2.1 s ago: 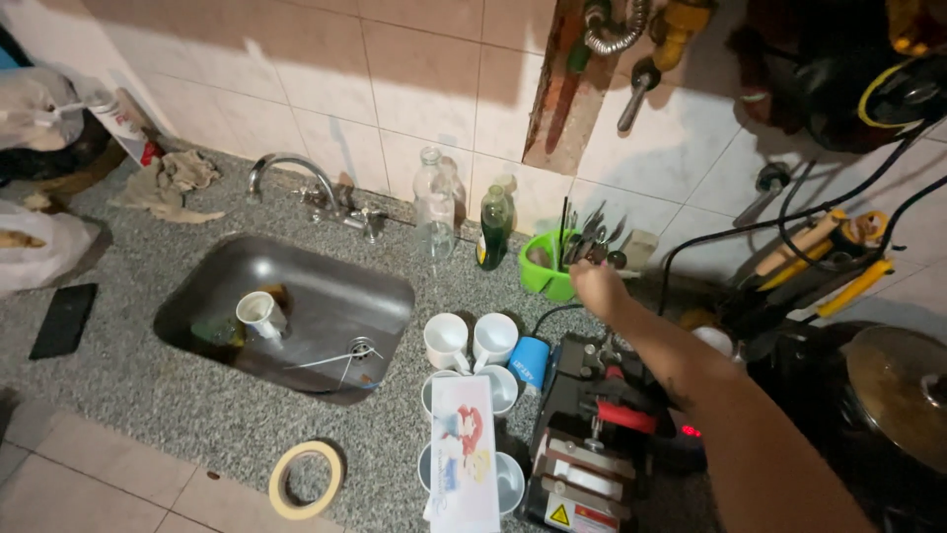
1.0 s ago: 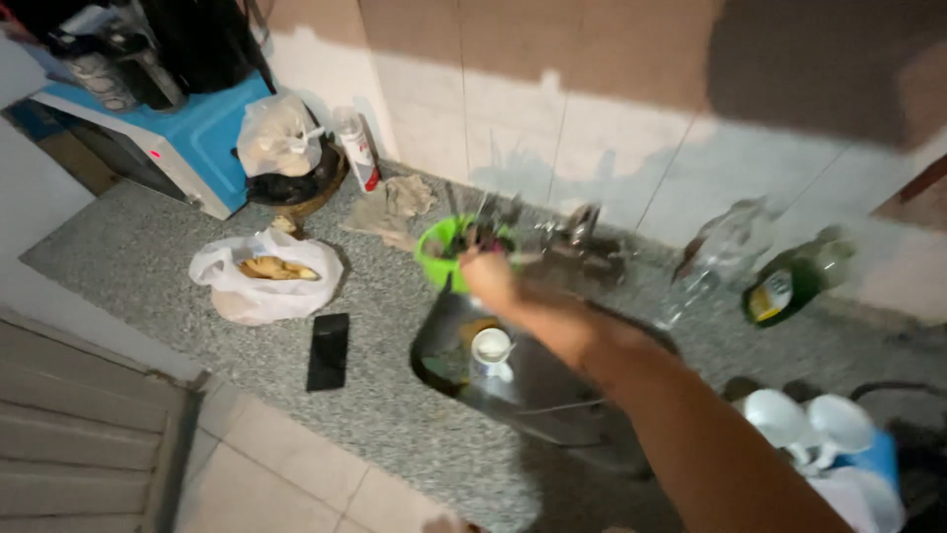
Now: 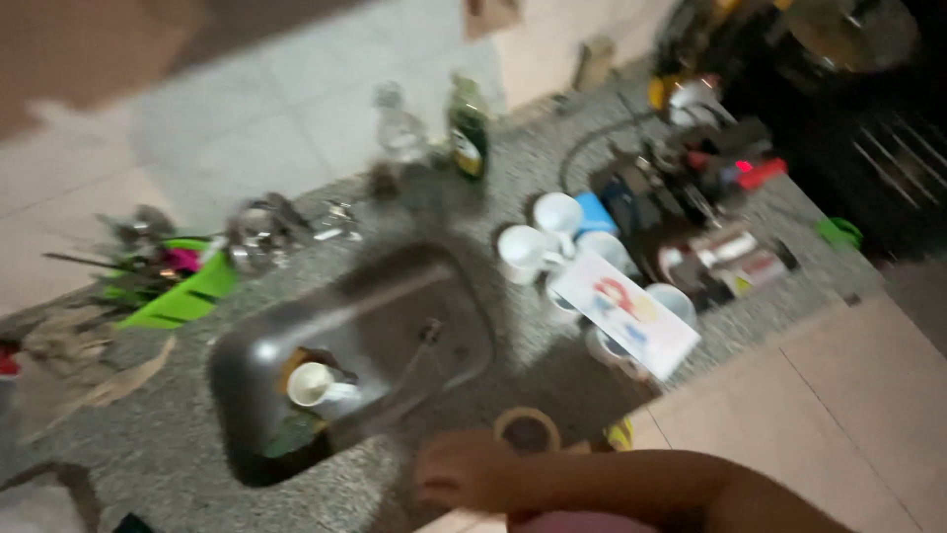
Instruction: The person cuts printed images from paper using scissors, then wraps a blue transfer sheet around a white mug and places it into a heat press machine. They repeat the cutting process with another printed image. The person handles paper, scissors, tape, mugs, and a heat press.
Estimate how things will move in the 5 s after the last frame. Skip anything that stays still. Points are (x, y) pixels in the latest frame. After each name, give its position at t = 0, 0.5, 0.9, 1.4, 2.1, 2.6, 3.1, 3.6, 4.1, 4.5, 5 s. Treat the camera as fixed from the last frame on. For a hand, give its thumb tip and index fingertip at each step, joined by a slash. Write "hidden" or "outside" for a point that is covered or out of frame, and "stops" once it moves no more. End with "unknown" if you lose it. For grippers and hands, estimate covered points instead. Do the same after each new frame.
princess printed transfer sheet: (624, 311) (616, 318) (603, 319) (610, 315) (616, 314) (646, 358) (652, 384) (683, 386) (714, 425) (728, 470) (713, 477)
green-handled scissors: (838, 232) (838, 232) (838, 232) (838, 232) (838, 232) (838, 232) (824, 237) (847, 216) (892, 408) (931, 440) (923, 442)
left hand: (335, 508)/(335, 495) (632, 411)/(627, 406) (654, 381)/(638, 378) (665, 374)/(647, 365) (666, 373)/(655, 364) (659, 382)/(605, 367) (706, 403)/(661, 376) (764, 424)/(719, 391) (882, 474)/(800, 442) (903, 519)/(844, 504) (887, 521)/(827, 511)
right hand: (415, 495)/(424, 487) (683, 372)/(665, 353) (664, 374)/(652, 353) (669, 369)/(647, 351) (679, 371)/(653, 354) (736, 398)/(725, 397) (837, 245)/(850, 254) (852, 232)/(864, 236) (935, 445)/(906, 425) outside/(908, 450) outside/(903, 451)

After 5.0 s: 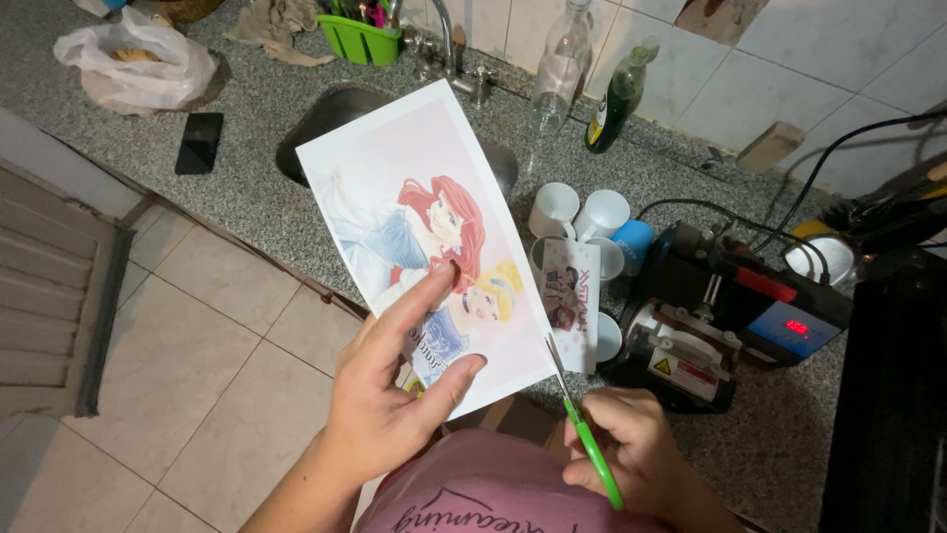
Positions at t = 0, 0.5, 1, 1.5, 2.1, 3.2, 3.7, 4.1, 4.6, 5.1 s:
princess printed transfer sheet: (426, 249) (430, 247) (445, 266) (459, 274) (482, 296) (492, 323) (497, 338) (496, 347) (503, 356) (517, 365)
green-handled scissors: (580, 426) (586, 425) (584, 417) (588, 416) (599, 425) (603, 432) (614, 434) (607, 425) (604, 416) (608, 411)
left hand: (474, 362)/(439, 277) (474, 363)/(439, 276) (484, 374)/(445, 282) (495, 381)/(460, 293) (508, 401)/(476, 311) (505, 395)/(468, 295) (508, 367)/(471, 277) (509, 368)/(470, 280) (512, 374)/(476, 289) (523, 386)/(493, 301)
right hand: (559, 470)/(573, 449) (557, 461)/(591, 448) (552, 439)/(614, 450) (558, 431)/(620, 447) (563, 430)/(617, 443) (570, 417)/(618, 442) (566, 458)/(618, 443) (557, 420)/(620, 434) (560, 402)/(624, 430) (556, 402)/(615, 428)

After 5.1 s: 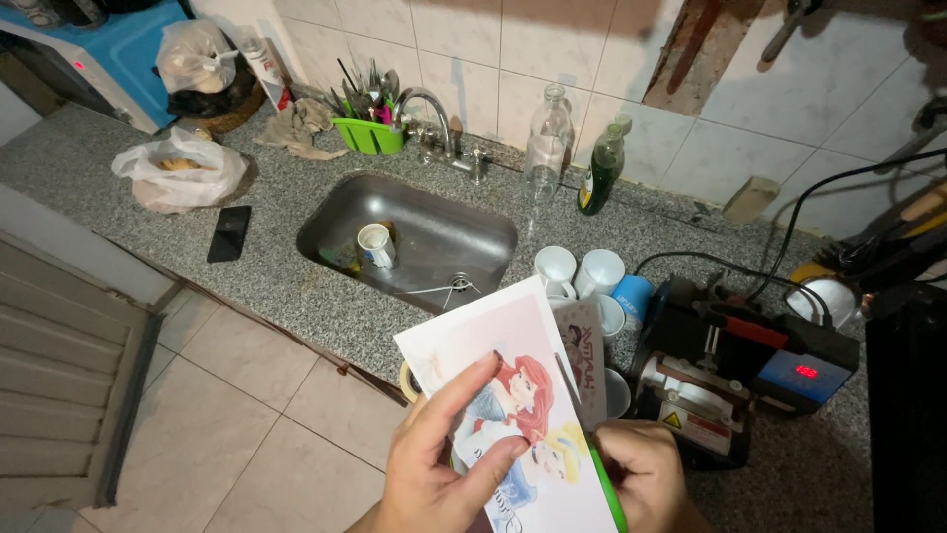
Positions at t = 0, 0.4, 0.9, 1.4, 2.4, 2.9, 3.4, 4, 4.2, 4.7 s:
princess printed transfer sheet: (511, 423) (510, 423) (511, 428) (475, 399) (388, 261) (394, 283) (370, 234) (304, 213) (300, 216) (294, 215)
green-handled scissors: (596, 463) (596, 463) (593, 456) (547, 419) (442, 266) (447, 239) (484, 276) (460, 357) stops
left hand: (518, 443)/(485, 363) (518, 445)/(485, 364) (521, 452)/(487, 369) (488, 430)/(453, 353) (388, 268)/(374, 220) (367, 285)/(392, 253) (391, 272)/(375, 231) (345, 292)/(326, 207) (341, 297)/(316, 209) (350, 305)/(323, 218)
right hand: (555, 459)/(616, 483) (560, 463)/(616, 483) (555, 453)/(616, 474) (504, 417)/(573, 438) (433, 273)/(444, 288) (438, 264)/(450, 251) (435, 286)/(452, 273) (447, 382)/(464, 403) (444, 389)/(463, 408) (436, 388)/(464, 405)

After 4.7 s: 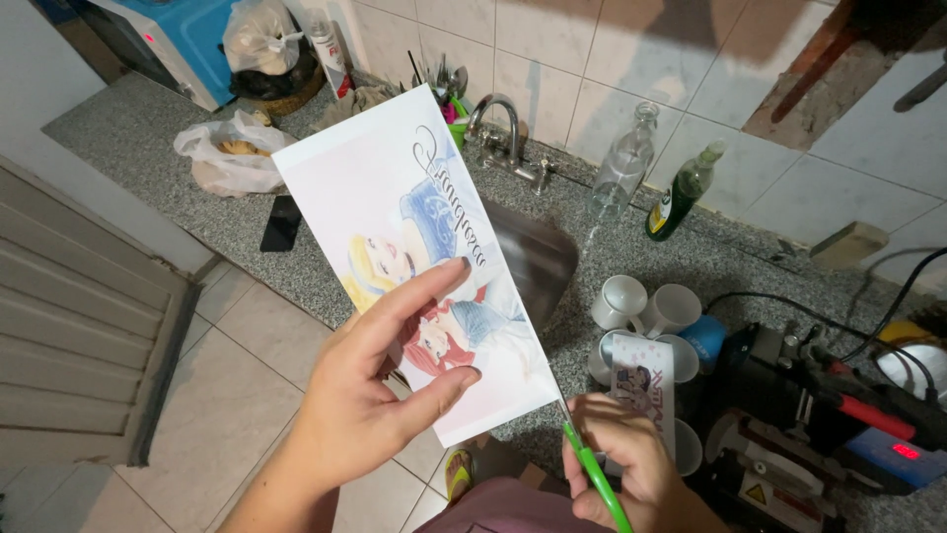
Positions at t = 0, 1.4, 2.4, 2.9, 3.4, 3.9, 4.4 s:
princess printed transfer sheet: (417, 266) (459, 299) (493, 324) (509, 344) (512, 350) (515, 378) (511, 387)
green-handled scissors: (579, 447) (592, 452) (604, 460) (613, 459) (612, 453) (614, 465) (610, 462)
left hand: (469, 374)/(450, 274) (500, 407)/(490, 309) (521, 430)/(520, 332) (533, 447)/(533, 347) (537, 445)/(535, 349) (518, 396)/(487, 311) (517, 403)/(483, 327)
right hand: (578, 497)/(578, 492) (565, 469)/(573, 452) (567, 440)/(620, 480) (597, 483)/(619, 470) (577, 442)/(620, 473) (576, 448)/(622, 477) (574, 458)/(604, 471)

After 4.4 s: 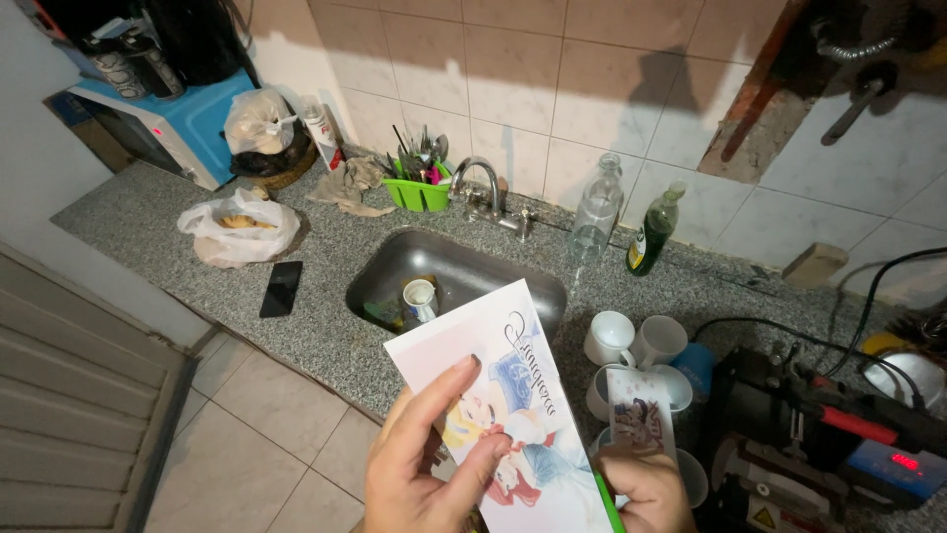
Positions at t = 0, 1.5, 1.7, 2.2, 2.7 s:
princess printed transfer sheet: (499, 423) (524, 422) (524, 421) (514, 410) (448, 324)
green-handled scissors: (604, 493) (606, 471) (604, 469) (584, 440) (495, 305)
left hand: (505, 439)/(469, 369) (535, 458)/(510, 393) (538, 468)/(510, 397) (526, 448)/(499, 377) (447, 336)/(432, 298)
right hand: (567, 491)/(601, 505) (572, 471)/(576, 481) (560, 468)/(556, 462) (532, 438)/(523, 428) (496, 320)/(504, 329)

